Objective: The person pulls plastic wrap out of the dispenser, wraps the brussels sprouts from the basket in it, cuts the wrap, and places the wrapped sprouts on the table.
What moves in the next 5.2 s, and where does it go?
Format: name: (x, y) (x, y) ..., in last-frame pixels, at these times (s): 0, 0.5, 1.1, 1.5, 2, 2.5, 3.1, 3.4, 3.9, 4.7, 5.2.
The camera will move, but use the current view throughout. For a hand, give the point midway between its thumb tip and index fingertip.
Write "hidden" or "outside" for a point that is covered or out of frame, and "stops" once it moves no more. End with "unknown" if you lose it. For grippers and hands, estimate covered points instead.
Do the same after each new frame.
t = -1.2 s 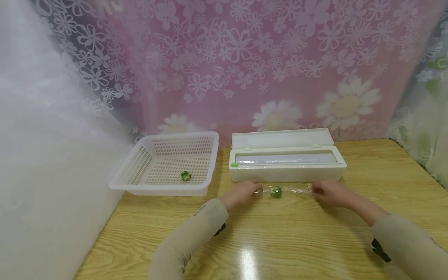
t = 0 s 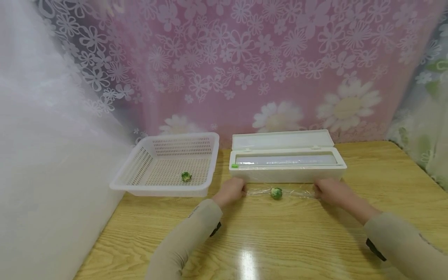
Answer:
clear plastic wrap sheet: (283, 192) (284, 191) (283, 192) (271, 192) stops
green slide cutter tab: (235, 166) (235, 166) (235, 166) (235, 166) (235, 166) (235, 166) (234, 165) (235, 166) (236, 166) (240, 167) (250, 166)
left hand: (249, 193) (250, 189) (246, 163) (245, 164) stops
right hand: (320, 191) (322, 196) (320, 188) (311, 183) (281, 173) (247, 167) (238, 167) (238, 165) (241, 165) (244, 165) (254, 165)

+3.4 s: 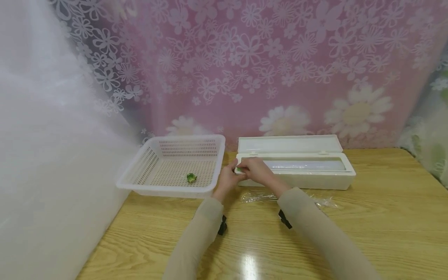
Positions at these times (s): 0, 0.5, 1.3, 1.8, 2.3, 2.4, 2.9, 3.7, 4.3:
green slide cutter tab: (240, 169) (242, 169) (245, 170) (255, 169) (259, 170) (260, 170) (265, 170) (280, 170) (289, 170)
right hand: (244, 168) (246, 169) (250, 169) (259, 169) (263, 169) (263, 169) (269, 169) (284, 169) (293, 170)

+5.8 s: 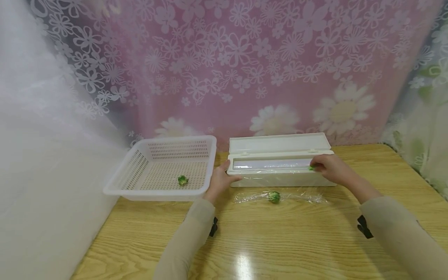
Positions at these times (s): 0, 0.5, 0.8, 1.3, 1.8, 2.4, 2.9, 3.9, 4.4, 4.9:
green slide cutter tab: (312, 168) (331, 167) (338, 167) stops
left hand: (240, 168) (240, 168) (240, 168) (240, 168) (246, 178) (248, 191) (245, 198) (247, 207) (270, 199) (276, 196)
right hand: (316, 169) (336, 168) (341, 167) (341, 167) (329, 171) (330, 173) (335, 184) (332, 210) (294, 198) (280, 196)

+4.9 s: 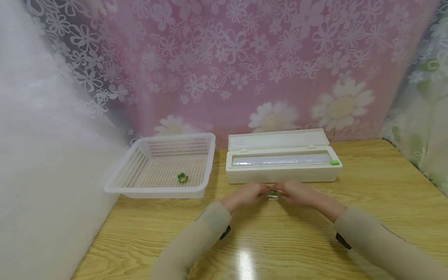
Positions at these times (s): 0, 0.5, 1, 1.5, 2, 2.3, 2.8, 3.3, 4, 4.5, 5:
green brussels sprout: (273, 194) (272, 188) (270, 188) (271, 191) (273, 189) (271, 185) (272, 202) (271, 211) stops
clear plastic wrap sheet: (274, 195) (272, 189) (270, 189) (271, 191) (269, 188) (269, 184) (271, 207) (272, 216) (272, 215) (272, 215) (269, 205)
left hand: (274, 193) (275, 189) (272, 188) (269, 188) (272, 201) (275, 193) (272, 204) (271, 214) (272, 215) (272, 214) (275, 217)
right hand: (278, 192) (277, 188) (275, 188) (277, 192) (278, 190) (279, 186) (282, 203) (280, 211) (279, 216) (277, 216) (277, 210)

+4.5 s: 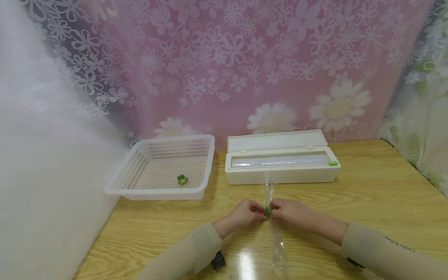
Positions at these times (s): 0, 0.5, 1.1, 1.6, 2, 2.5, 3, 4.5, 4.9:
green brussels sprout: (267, 212) (270, 213) (270, 212) (270, 211) (272, 213) (274, 216) (277, 218) (276, 214) (276, 214)
clear plastic wrap sheet: (271, 215) (268, 205) (267, 203) (269, 205) (272, 206) (272, 208) stops
left hand: (271, 215) (274, 217) (275, 211) (272, 211) (275, 211) (275, 212) (280, 214) (276, 209) (276, 211)

